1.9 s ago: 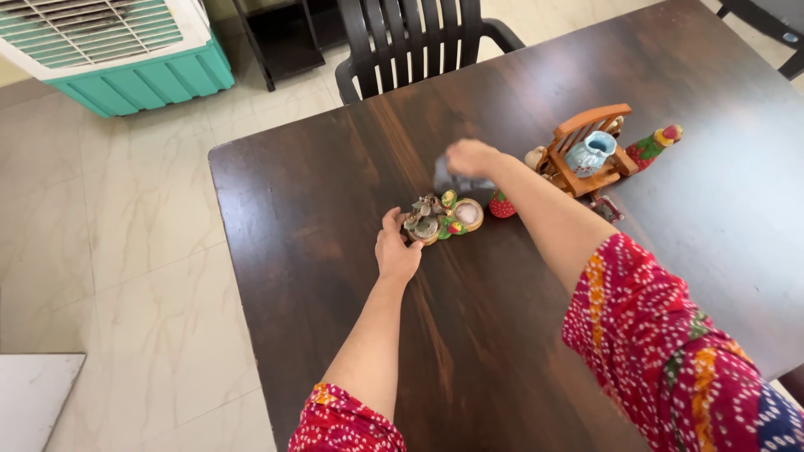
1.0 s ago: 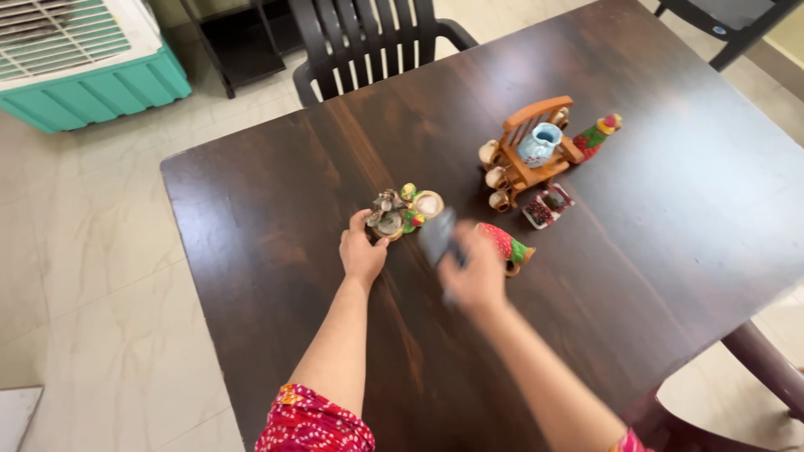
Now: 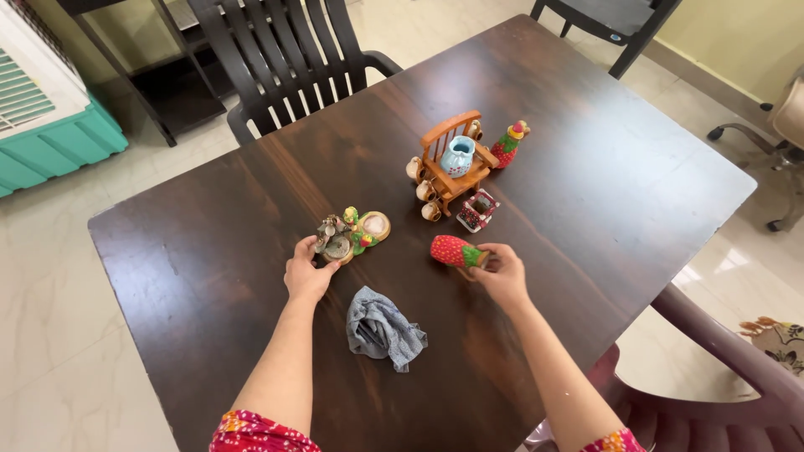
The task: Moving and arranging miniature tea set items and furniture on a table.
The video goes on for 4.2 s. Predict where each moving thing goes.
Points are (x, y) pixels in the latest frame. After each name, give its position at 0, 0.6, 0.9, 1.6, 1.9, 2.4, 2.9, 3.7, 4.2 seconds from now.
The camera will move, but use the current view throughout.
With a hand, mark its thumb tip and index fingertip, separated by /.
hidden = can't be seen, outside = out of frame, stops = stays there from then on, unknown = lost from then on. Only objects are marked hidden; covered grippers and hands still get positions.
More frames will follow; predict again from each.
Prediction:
strawberry-shaped jug without lid: (457, 252) (548, 191) (533, 179) (536, 164) (539, 164) (543, 156) (533, 170) stops
small red-and-white square pot: (477, 210) (477, 210) (477, 210) (477, 210) (477, 210) (477, 210) (477, 210) (478, 234) (430, 270)
figurine candle holder with parrots: (349, 235) (349, 235) (349, 235) (349, 235) (349, 235) (349, 235) (349, 235) (349, 235) (365, 243)
left hand: (339, 265)/(312, 239) (340, 270)/(314, 246) (341, 269)/(316, 245) (340, 266)/(316, 243) (341, 265)/(317, 242) (339, 266)/(315, 240) (348, 272)/(325, 247) stops
right hand: (471, 269)/(480, 248) (560, 189)/(560, 165) (548, 181)/(532, 161) (520, 173)/(571, 161) (520, 173)/(549, 166) (523, 169)/(556, 160) (538, 246)/(554, 235) (474, 252)/(495, 237) (421, 283)/(446, 272)

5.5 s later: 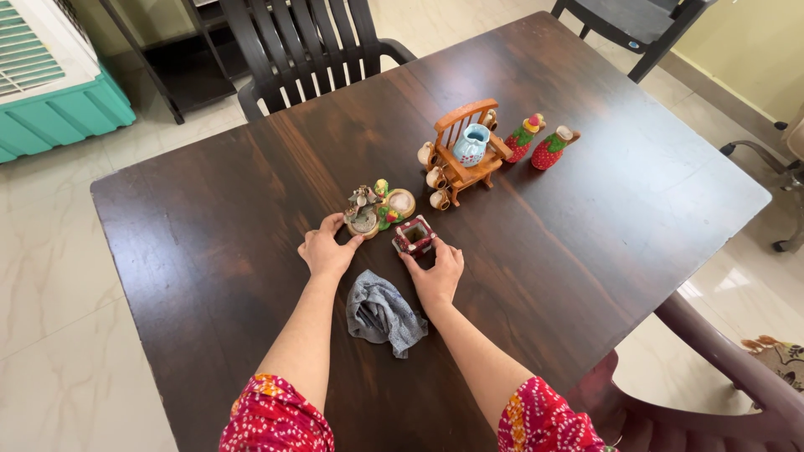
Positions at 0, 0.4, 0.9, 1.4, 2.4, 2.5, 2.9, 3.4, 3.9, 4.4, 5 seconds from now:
grey-blue cloth: (383, 314) (383, 314) (383, 314) (403, 304) outside outside outside outside outside outside outside
small red-and-white square pot: (415, 236) (401, 242) (402, 253) stops
figurine candle holder with parrots: (378, 208) (377, 208) (376, 233) stops
left hand: (362, 238)/(342, 217) (362, 239)/(342, 218) (361, 245)/(338, 225) (411, 308)/(403, 282) outside outside outside outside outside outside outside
right hand: (404, 257)/(432, 240) (390, 261)/(419, 243) (417, 272)/(435, 254) (423, 339)/(426, 311) outside outside outside outside outside outside outside

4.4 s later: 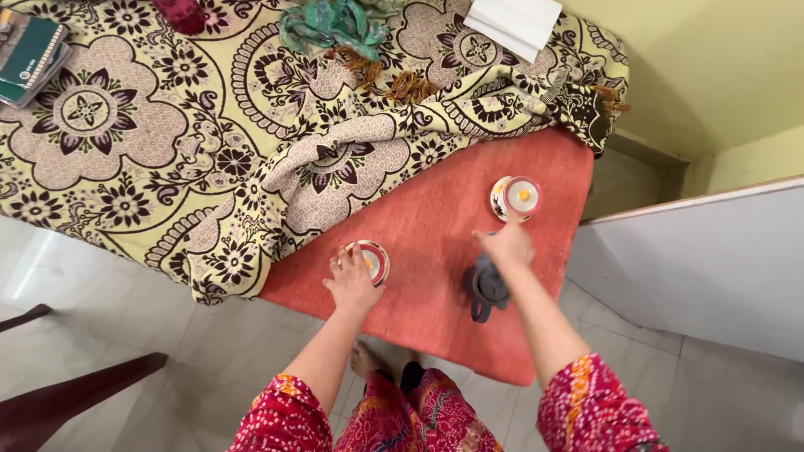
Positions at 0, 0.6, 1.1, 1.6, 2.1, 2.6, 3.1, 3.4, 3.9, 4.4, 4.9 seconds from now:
grey-blue cloth: (485, 274) (521, 236) (497, 237) (374, 354) outside outside outside outside outside outside outside
red-rimmed ceramic bowl with saucer: (366, 265) (358, 266) (359, 267) (256, 320) outside outside outside outside outside outside outside
red-rimmed ceramic bowl with saucer: (515, 198) (504, 205) (480, 203) (304, 299) outside outside outside outside outside outside outside
red-rimmed lid with orange knob: (367, 262) (363, 261) (366, 264) (247, 333) outside outside outside outside outside outside outside
red-rimmed lid with orange knob: (523, 195) (512, 198) (489, 197) (306, 296) outside outside outside outside outside hidden hidden
left hand: (384, 292)/(352, 245) (374, 283)/(352, 245) (371, 288)/(350, 249) (276, 327)/(229, 298) outside outside outside outside outside outside outside
right hand: (475, 236)/(510, 209) (493, 222)/(532, 178) (468, 219)/(499, 189) (316, 316)/(312, 261) outside outside outside outside outside outside outside

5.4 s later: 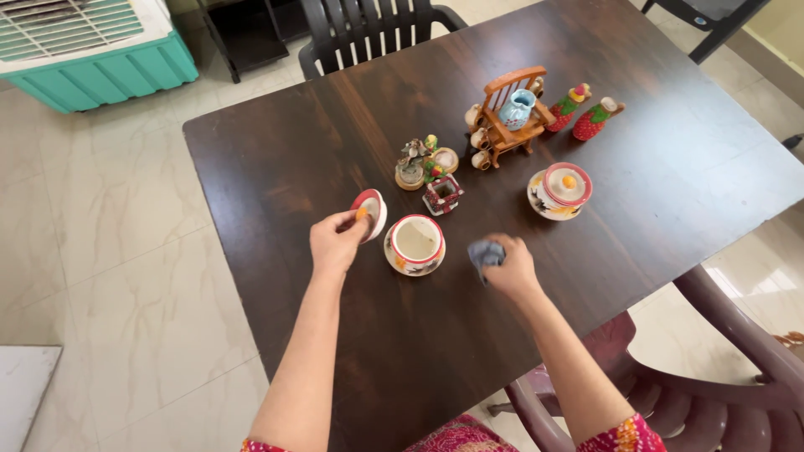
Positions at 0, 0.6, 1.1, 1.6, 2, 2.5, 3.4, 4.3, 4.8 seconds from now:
grey-blue cloth: (486, 256) (407, 236) (405, 246) (409, 247) (407, 246) (404, 246) (407, 241) (417, 242) (435, 219)
red-rimmed ceramic bowl with saucer: (415, 246) (415, 246) (415, 246) (415, 246) (415, 246) (415, 246) (417, 251) (421, 243) (432, 244)
red-rimmed lid with orange knob: (368, 215) (357, 241) (356, 238) (349, 242) (354, 244) (355, 250) stops
left hand: (369, 216)/(360, 211) (356, 241)/(355, 245) (351, 234)/(353, 245) (342, 239)/(341, 252) (360, 243)/(353, 237) (364, 257)/(353, 245) (428, 270)/(400, 229) (433, 268)/(405, 228) (435, 266)/(411, 225)
right hand: (486, 264)/(488, 239) (424, 241)/(412, 221) (417, 248)/(407, 238) (421, 252)/(409, 238) (420, 253)/(406, 239) (417, 252)/(404, 237) (413, 241)/(406, 235) (425, 243)/(423, 241) (433, 225)/(446, 204)

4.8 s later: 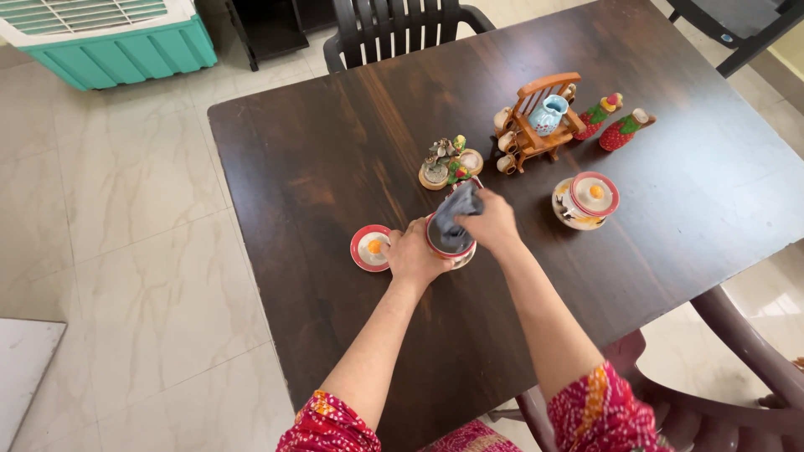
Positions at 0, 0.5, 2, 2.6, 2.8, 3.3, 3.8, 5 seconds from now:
grey-blue cloth: (455, 216) (453, 243) (528, 231) (533, 236) (525, 237) (469, 294) (417, 286) (579, 240)
red-rimmed ceramic bowl with saucer: (451, 241) (449, 240) (441, 237) (441, 237) (441, 237) (443, 232) (404, 211) (356, 181)
red-rimmed ceramic bowl with saucer: (584, 202) (584, 202) (584, 202) (584, 202) (584, 202) (584, 202) (584, 202) (565, 181)
red-rimmed lid with orange knob: (374, 247) (374, 247) (379, 225) (431, 224) (430, 222) (439, 223) (401, 203) (355, 169)
red-rimmed lid with orange knob: (594, 192) (594, 192) (594, 192) (594, 192) (594, 192) (594, 192) (594, 192) (584, 167)
left hand: (453, 263)/(431, 221) (455, 266)/(431, 224) (378, 233)/(374, 225) (431, 234)/(429, 223) (434, 232)/(430, 220) (452, 256)/(435, 195) (418, 229)/(393, 172) (460, 234)/(470, 228)
right hand: (454, 222)/(467, 202) (470, 241)/(449, 231) (529, 241)/(547, 224) (536, 245)/(541, 231) (527, 245)/(532, 229) (482, 283)/(462, 255) (429, 267)/(426, 231) (560, 217)/(587, 177)

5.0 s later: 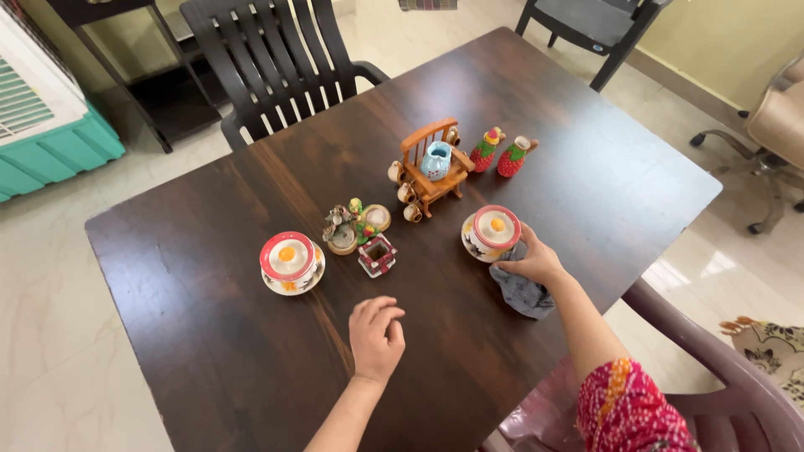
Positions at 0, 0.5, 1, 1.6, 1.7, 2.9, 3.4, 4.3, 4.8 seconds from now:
grey-blue cloth: (523, 286) (535, 299) (508, 345) (513, 342) (510, 347) (447, 297) (443, 302) (432, 306) (428, 301)
red-rimmed ceramic bowl with saucer: (490, 235) (474, 258) (457, 289) (458, 300) (458, 300) (458, 300) (449, 304) (440, 302) (439, 304)
red-rimmed lid with orange knob: (496, 226) (481, 249) (463, 288) (475, 317) (475, 318) (389, 361) (372, 366) stops
left hand: (390, 318)/(397, 311) (443, 297)/(445, 270) (461, 311)/(431, 254) (465, 305)/(463, 297) (466, 306)/(464, 298) (395, 347)/(391, 329) (428, 303)/(426, 297) (418, 300)/(422, 294) (418, 298)/(422, 293)
right hand: (498, 267)/(516, 220) (513, 275)/(508, 241) (483, 320)/(474, 270) (500, 346)/(523, 305) (505, 373)/(510, 330) (447, 296)/(446, 283) (452, 329)/(442, 304) (440, 308)/(435, 314) (435, 310)/(433, 297)

